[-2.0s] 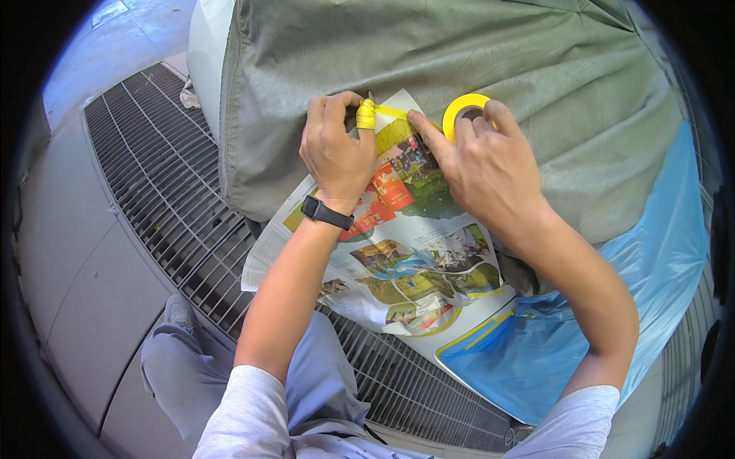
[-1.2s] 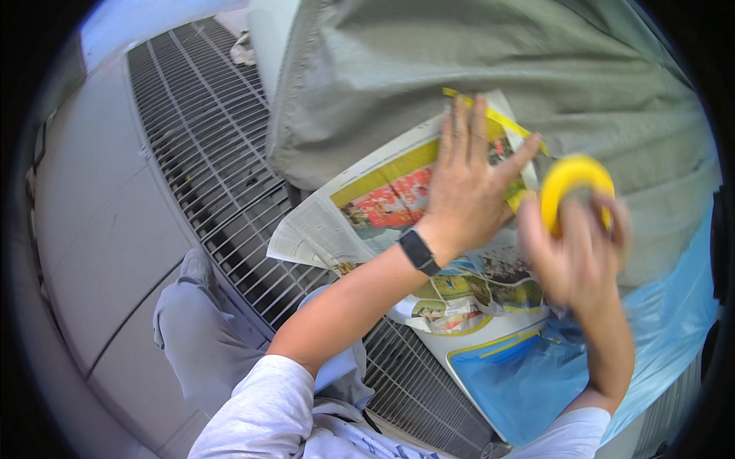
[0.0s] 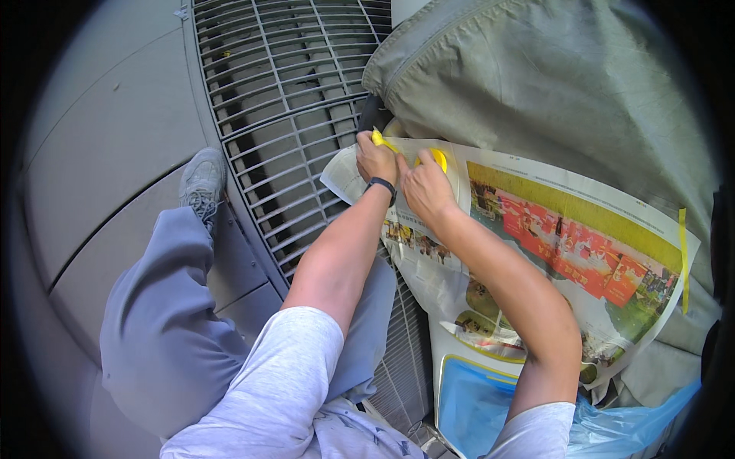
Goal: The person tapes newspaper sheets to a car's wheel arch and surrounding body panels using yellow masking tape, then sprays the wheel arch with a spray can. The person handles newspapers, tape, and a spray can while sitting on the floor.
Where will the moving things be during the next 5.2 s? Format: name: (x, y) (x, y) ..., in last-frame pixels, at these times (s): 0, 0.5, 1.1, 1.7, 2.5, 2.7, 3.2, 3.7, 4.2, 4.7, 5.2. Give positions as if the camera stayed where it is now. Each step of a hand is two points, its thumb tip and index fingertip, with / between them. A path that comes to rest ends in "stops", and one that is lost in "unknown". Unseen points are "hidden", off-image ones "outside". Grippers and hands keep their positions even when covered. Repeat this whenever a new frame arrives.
yellow masking tape roll: (433, 161) (425, 154) (336, 193) outside outside outside outside outside outside outside outside
left hand: (375, 139)/(370, 134) (397, 149)/(381, 129) (384, 161)/(371, 138) (228, 214)/(233, 200) (423, 445)/(416, 430) (437, 422)/(428, 413) (423, 378)/(422, 372) (435, 437)/(431, 432) outside outside outside
right hand: (413, 181)/(401, 156) (403, 169)/(403, 149) (329, 224)/(321, 216) outside outside outside outside outside outside outside outside

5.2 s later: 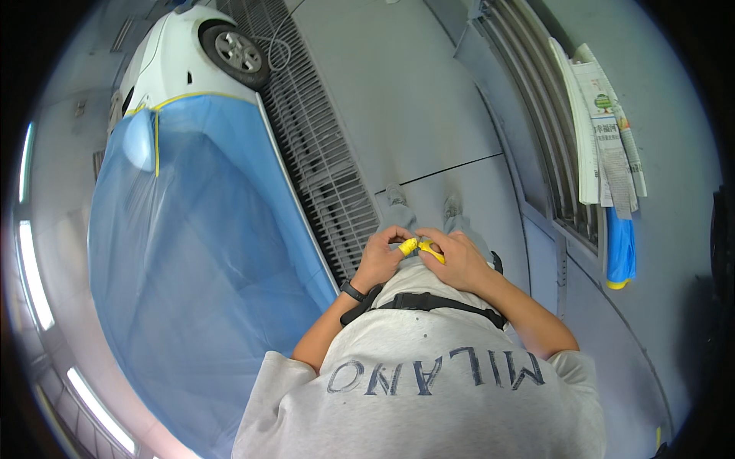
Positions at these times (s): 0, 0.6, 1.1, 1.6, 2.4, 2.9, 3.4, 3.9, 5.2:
yellow masking tape roll: (431, 250) (608, 201) (664, 203) (603, 208) (492, 240) (491, 300) (485, 359) (503, 368) hidden
newspaper with red masthead and orange advert: (608, 135) (608, 135) (611, 124) (567, 131) (486, 261) (472, 322) (458, 362) (484, 355) (473, 337)
left hand: (409, 246)/(411, 240) (417, 190)/(424, 180) (493, 205)/(504, 189) (539, 157)/(543, 148) (465, 305)/(457, 263) (414, 311)/(414, 304) (443, 349)/(414, 322) (449, 363)/(451, 357) (355, 343)/(342, 335)
right hand: (424, 256)/(419, 236) (565, 199)/(578, 185) (629, 188)/(633, 187) (558, 223)/(573, 209) (462, 291)/(465, 276) (523, 330)/(528, 317) (496, 379)/(491, 361) (483, 382)/(485, 365) (555, 321)/(558, 301)

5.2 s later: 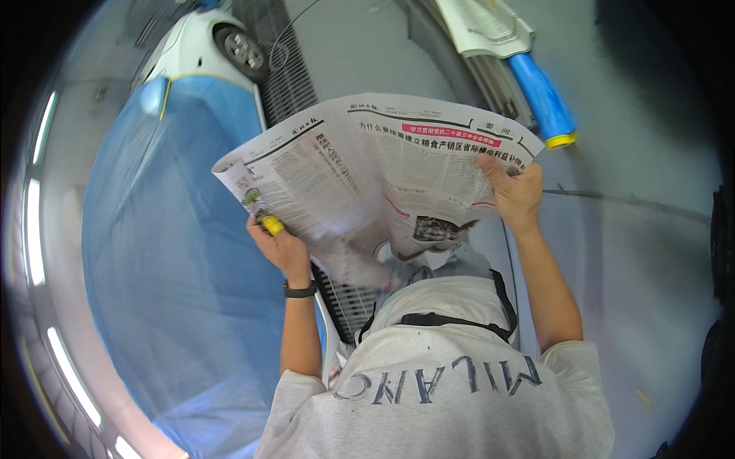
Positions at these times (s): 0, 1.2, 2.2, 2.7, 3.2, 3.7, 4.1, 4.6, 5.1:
yellow masking tape roll: hidden (508, 31) outside hidden hidden hidden hidden hidden outside
newspaper with red masthead and orange advert: (377, 184) (293, 67) (409, 52) (406, 50) outside outside outside outside outside
newspaper sheet with colourful photos and red banner: (488, 25) (489, 9) outside hidden hidden (664, 70) outside outside outside
left hand: (272, 219)/(261, 209) (265, 114)/(238, 95) (475, 54)/(480, 60) (492, 67)/(491, 71) outside outside outside outside outside
right hand: (476, 158)/(479, 147) (480, 49)/(494, 50) outside unknown

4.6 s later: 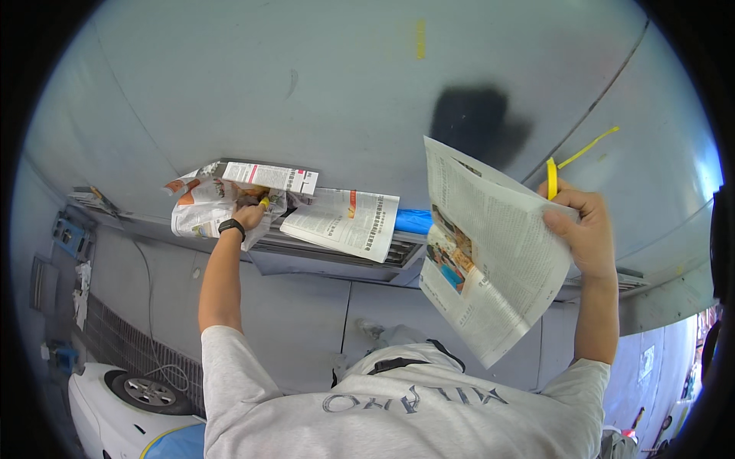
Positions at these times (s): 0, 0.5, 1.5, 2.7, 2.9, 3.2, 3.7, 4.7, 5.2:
yellow masking tape roll: (552, 179) (456, 197) (454, 185) (526, 335) (498, 369) (543, 328) (587, 276) (505, 283) (568, 299)
newspaper with red masthead and orange advert: (235, 201) (230, 211) outside stops
newspaper sheet with colourful photos and red banner: (488, 247) (416, 257) (327, 323) (354, 249) (453, 326) (422, 272) (459, 270) (460, 240) (472, 273)
left hand: (265, 208)/(257, 210) (297, 206)/(294, 189) (250, 280)/(238, 252) (79, 167)/(98, 139) (101, 191)/(124, 120) (97, 143)/(114, 77) (134, 25)/(147, 5) unknown
right hand: (540, 218)/(541, 218) (437, 247)/(466, 239) (376, 306)/(388, 238) (505, 328)/(516, 306) (436, 418)/(469, 364) (414, 374)/(429, 342) (558, 289)/(565, 283) (486, 281)/(492, 272) (537, 303)/(545, 299)

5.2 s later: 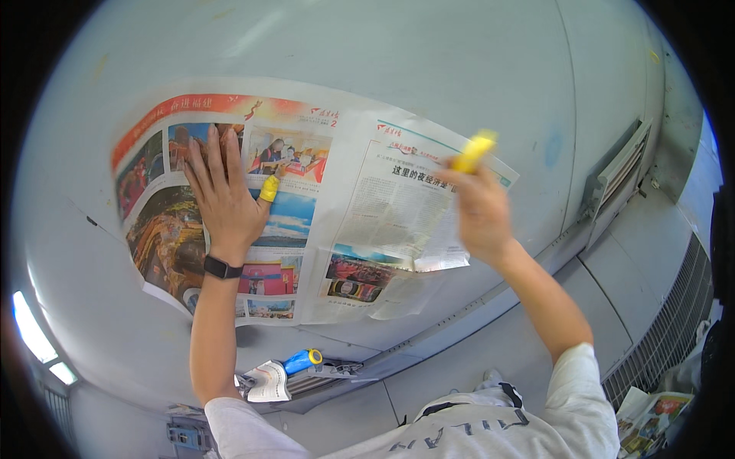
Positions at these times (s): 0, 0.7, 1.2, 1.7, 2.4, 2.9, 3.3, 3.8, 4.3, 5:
yellow masking tape roll: (473, 153) (330, 121) (411, 94) (410, 86) (407, 82) (524, 154) (526, 159) (528, 157) (499, 347) (386, 268)
newspaper sheet with colourful photos and red banner: (316, 212) (310, 200) (281, 168) (276, 165) (298, 173) (330, 188) (346, 184) (325, 183) (337, 212) (343, 436)
left hand: (266, 172)/(232, 132) (270, 119)/(271, 110) (113, 80)/(109, 81) (109, 77)/(103, 73) (349, 119)/(319, 62) (458, 202)/(475, 163) (483, 193)/(501, 162) (458, 166)/(477, 128) (175, 114)/(190, 83) outside
right hand: (457, 195)/(442, 178) (346, 157)/(313, 149) (405, 120)/(370, 95) (399, 114)/(369, 84) (395, 109)/(363, 77) (513, 162)/(518, 142) (512, 157)/(513, 154) (513, 154)/(515, 156) (496, 367)/(496, 370) (408, 277)/(385, 297)

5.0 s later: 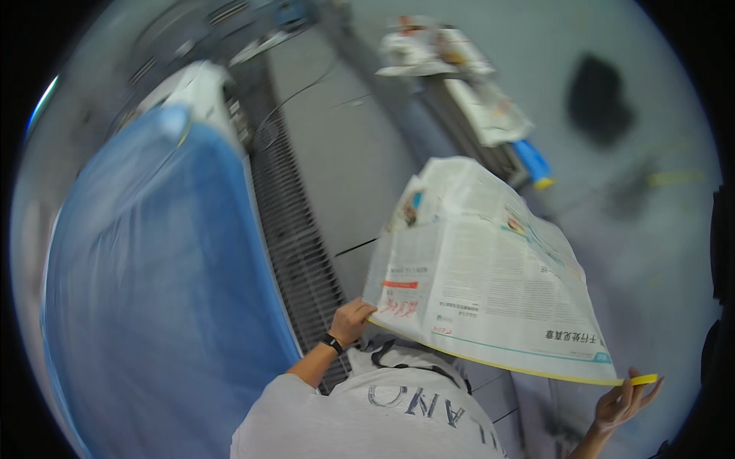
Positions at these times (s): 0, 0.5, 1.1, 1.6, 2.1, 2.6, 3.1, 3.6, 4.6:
yellow masking tape roll: (642, 380) (449, 242) (246, 137) (252, 194) (298, 260) (294, 279) (288, 278) (280, 273) (283, 279)
newspaper sheet with colourful photos and red banner: (482, 281) (307, 208) (260, 216) (259, 296) (236, 229) (255, 220) (259, 215) (265, 209) (251, 217)
left hand: (367, 315)/(372, 310) (226, 343)/(223, 336) (183, 326)/(179, 295) (163, 437)/(160, 440) (150, 142)/(146, 130) (249, 169)/(250, 165) (257, 161)/(258, 159) (273, 152)/(274, 149) (260, 154)/(262, 150)
right hand: (630, 385)/(630, 377) (395, 48)/(398, 49) (250, 168)/(236, 157) (263, 208)/(265, 207) (295, 262)/(295, 270) (289, 278)/(290, 283) (284, 277)/(285, 283) (280, 275)/(280, 282) (278, 279)/(276, 284)

